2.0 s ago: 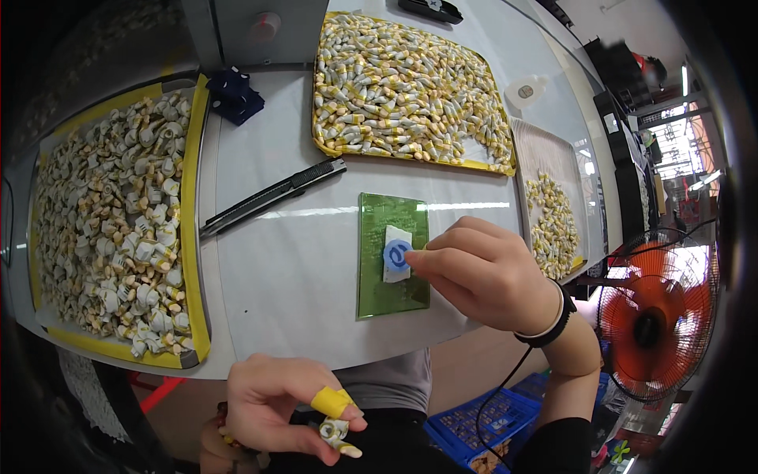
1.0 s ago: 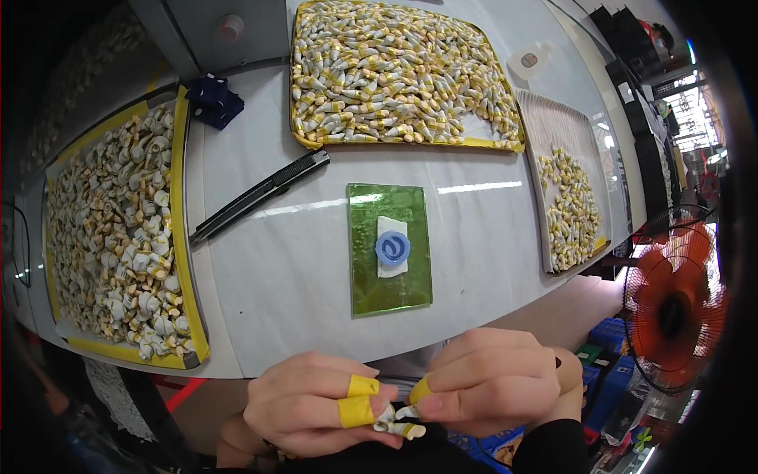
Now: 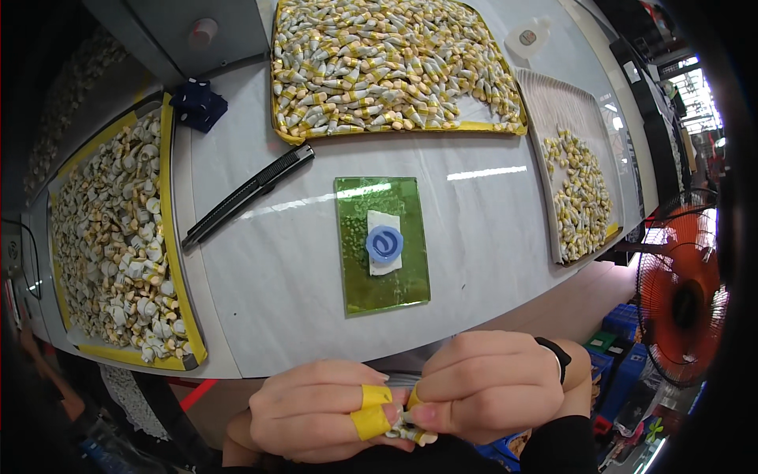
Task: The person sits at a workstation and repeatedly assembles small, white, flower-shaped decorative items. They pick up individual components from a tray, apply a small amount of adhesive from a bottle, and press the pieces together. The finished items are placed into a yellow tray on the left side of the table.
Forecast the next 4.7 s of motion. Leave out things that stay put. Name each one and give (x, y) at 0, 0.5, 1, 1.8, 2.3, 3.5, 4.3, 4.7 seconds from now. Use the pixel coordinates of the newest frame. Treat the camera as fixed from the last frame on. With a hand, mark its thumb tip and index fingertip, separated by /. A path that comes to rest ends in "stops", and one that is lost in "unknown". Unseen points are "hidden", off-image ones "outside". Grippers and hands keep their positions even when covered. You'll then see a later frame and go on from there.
white figurine body piece: (397, 427) (385, 411) (391, 405) (400, 397) (404, 403) hidden hidden hidden
white and yellow figurine leg: (422, 437) (391, 432) (392, 409) (407, 395) (416, 401) hidden hidden hidden
white figurine body piece: hidden hidden hidden hidden hidden hidden (294, 442) (322, 388)
left hand: (409, 435)/(395, 413) (412, 419)/(396, 383) (397, 434)/(408, 405) (402, 419)/(411, 388) (404, 427)/(408, 394) (66, 123)/(62, 114) (266, 469)/(316, 427) (319, 417)/(318, 366)
right hand: (409, 408)/(432, 410) (426, 414)/(440, 404) (418, 427)/(412, 415) (419, 414)/(416, 403) (430, 413)/(425, 401) (496, 390)/(504, 375) (466, 113)/(468, 109) (478, 162)/(476, 147)

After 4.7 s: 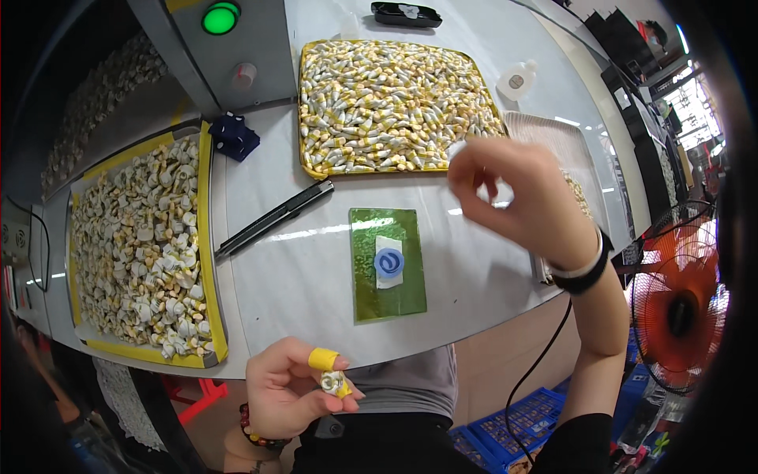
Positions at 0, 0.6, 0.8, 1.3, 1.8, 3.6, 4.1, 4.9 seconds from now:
white figurine body piece: (333, 383) (328, 376) (345, 381) (378, 406) (394, 419) (403, 401) (421, 416) (415, 407)
white and yellow figurine leg: hidden hidden hidden hidden hidden (418, 404) (436, 420) (429, 425)
left hand: (330, 408)/(330, 365) (307, 395)/(339, 355) (323, 393)/(356, 364) (352, 398)/(390, 398) (374, 401)/(415, 407) (416, 413)/(401, 375) (433, 410)/(420, 390) (408, 409)/(406, 418)
right hand: (468, 195)/(466, 183) (430, 288)/(435, 281) (428, 314)/(416, 297) (398, 388)/(393, 373) (420, 385)/(406, 386) (455, 401)/(433, 404) (458, 414)/(451, 419) (445, 419)/(456, 421)

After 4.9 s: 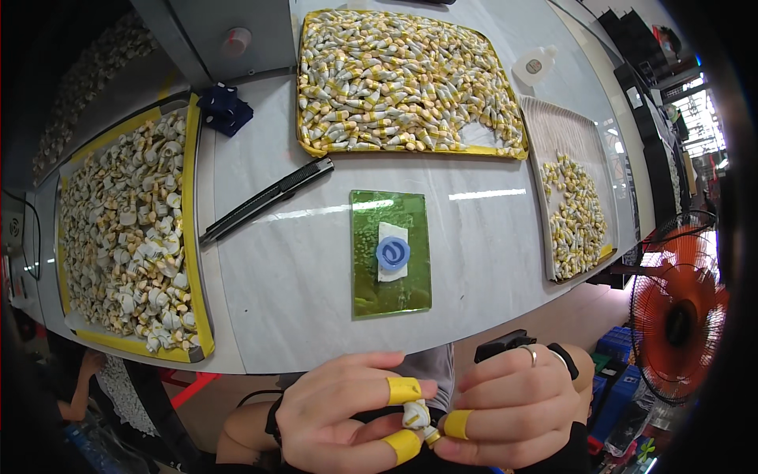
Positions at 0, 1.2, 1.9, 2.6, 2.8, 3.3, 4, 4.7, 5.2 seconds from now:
white figurine body piece: (416, 415) (340, 399) (335, 409) (376, 415) (385, 416) (395, 416) (384, 410) (396, 410) (112, 289)
white and yellow figurine leg: (431, 436) hidden (347, 427) (399, 428) (406, 426) (412, 427) (397, 425) (404, 417) (116, 276)
short white and yellow figurine leg: hidden hidden hidden (398, 403) (399, 405) (401, 407) (405, 406) (413, 431) hidden
left hand: (408, 416)/(406, 427) (320, 425)/(351, 376) (350, 436)/(336, 386) (391, 420)/(376, 394) (392, 414)/(380, 398) (395, 405)/(382, 401) (406, 413)/(390, 381) (398, 431)/(389, 395) (112, 309)/(92, 273)
right hand: (448, 429)/(461, 435) (574, 188)/(567, 168) (443, 281)/(424, 260) (407, 391)/(416, 395) (407, 393)/(428, 397) (403, 393)/(433, 398) (414, 414)/(421, 402) (414, 425)/(407, 409) (464, 406)/(484, 376)

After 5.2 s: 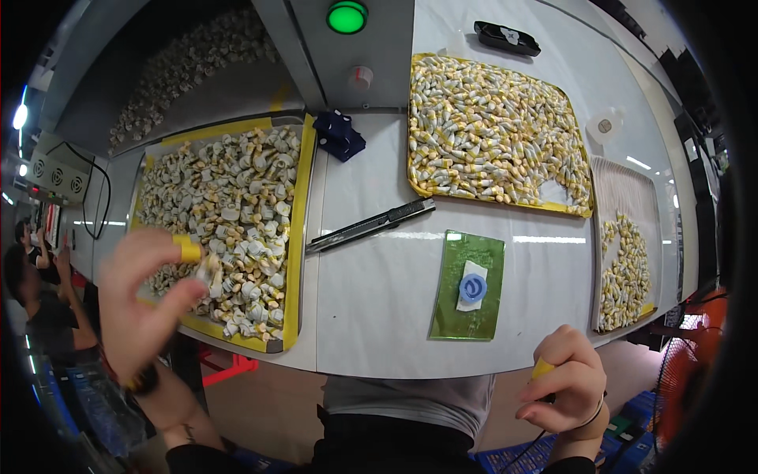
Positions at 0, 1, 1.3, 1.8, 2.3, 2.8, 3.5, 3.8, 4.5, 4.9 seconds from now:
white figurine body piece: hidden hidden (182, 125) (366, 387) (405, 370) (386, 380) (398, 362) (434, 379) (450, 406) (455, 411)
white and yellow figurine leg: hidden hidden hidden hidden hidden hidden (503, 328) (481, 376) hidden hidden
left hand: (202, 290)/(188, 254) (181, 69)/(179, 66) (183, 126)/(210, 123) (360, 398)/(405, 378) (386, 376)/(429, 349) (382, 397)/(410, 361) (391, 379)/(424, 334) (421, 380)/(458, 353) (439, 392)/(455, 403) (442, 399)/(457, 407)
right hand: (502, 424)/(524, 400) (544, 397)/(554, 392) (583, 335)/(593, 312) (562, 174)/(563, 169) (556, 230)/(556, 220) (505, 311)/(502, 297) (517, 330)/(510, 317) (497, 373)/(498, 359) (485, 387)/(474, 392) (488, 400)/(476, 398)

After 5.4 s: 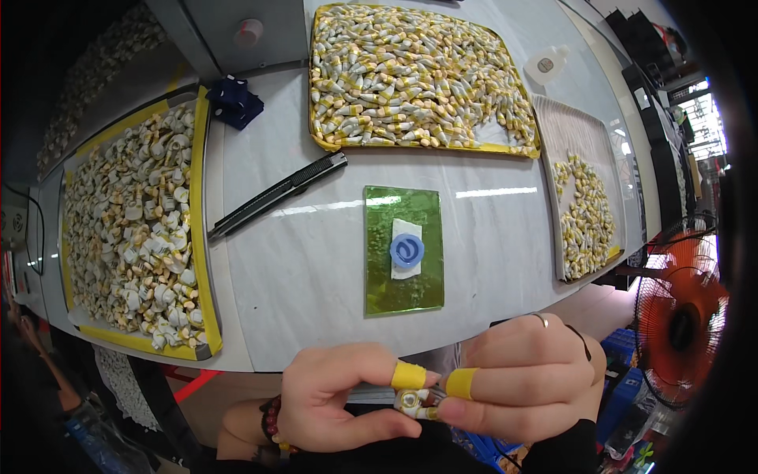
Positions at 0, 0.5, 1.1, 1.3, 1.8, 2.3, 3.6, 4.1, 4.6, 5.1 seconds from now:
white figurine body piece: (409, 402) (385, 402) (350, 389) (348, 391) (353, 403) (359, 400) (396, 414) (382, 399) (394, 397) (404, 406)
white and yellow figurine leg: (429, 414) (406, 416) (368, 402) (365, 405) (373, 422) (384, 411) (419, 425) (370, 406) (394, 408) (413, 403)
short white and yellow figurine leg: hidden hidden hidden (564, 155) hidden hidden (409, 403) (387, 418) (410, 422) (422, 419)
left hand: (412, 428)/(412, 377) (401, 426)/(395, 378) (366, 413)/(354, 365) (360, 414)/(351, 369) (359, 440)/(348, 375) (380, 439)/(357, 378) (409, 421)/(396, 393) (376, 420)/(392, 378) (394, 422)/(407, 398) (408, 420)/(409, 384)
right hand: (462, 399)/(445, 402) (662, 216)/(680, 184) (567, 175)/(566, 165) (576, 167)/(572, 157) (453, 275)/(439, 258) (435, 328)/(421, 313) (414, 395)/(431, 396) (428, 397)/(422, 385) (416, 417)/(406, 403) (428, 411)/(419, 398)

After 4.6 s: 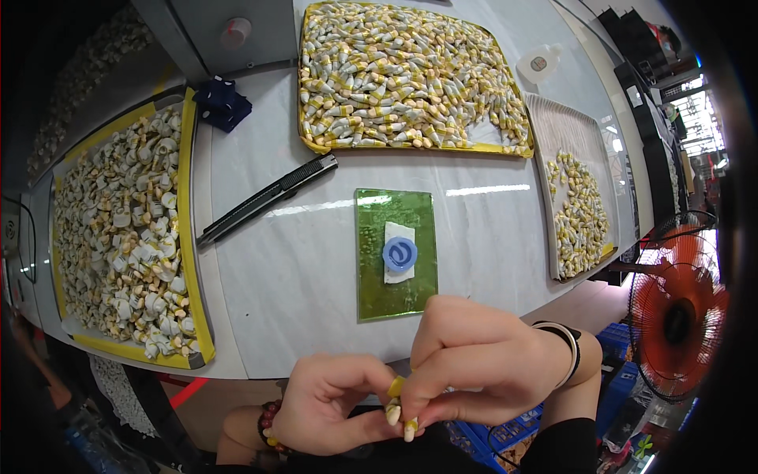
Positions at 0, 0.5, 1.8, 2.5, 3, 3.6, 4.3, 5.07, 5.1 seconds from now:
white figurine body piece: (393, 404) (403, 412) (411, 407) (407, 412) (416, 418) hidden hidden hidden hidden
white and yellow figurine leg: (393, 415) (412, 409) (418, 407) (418, 416) (432, 433) hidden hidden hidden hidden
short white and yellow figurine leg: (410, 429) (422, 425) (427, 424) (427, 431) (436, 441) hidden hidden hidden hidden
left hand: (393, 429)/(406, 404) (407, 426)/(407, 390) (411, 423)/(425, 401) (409, 432)/(423, 399) (422, 433)/(427, 401) (87, 109)/(88, 84) (113, 65)/(115, 47) (261, 379)/(303, 396) (270, 382)/(308, 395)
right hand: (416, 424)/(406, 410) (428, 418)/(419, 406) (435, 414)/(434, 404) (430, 418)/(429, 408) (439, 424)/(435, 419) (485, 385)/(505, 377) (541, 305)/(557, 297) (523, 121)/(519, 118) (525, 120)/(521, 117)

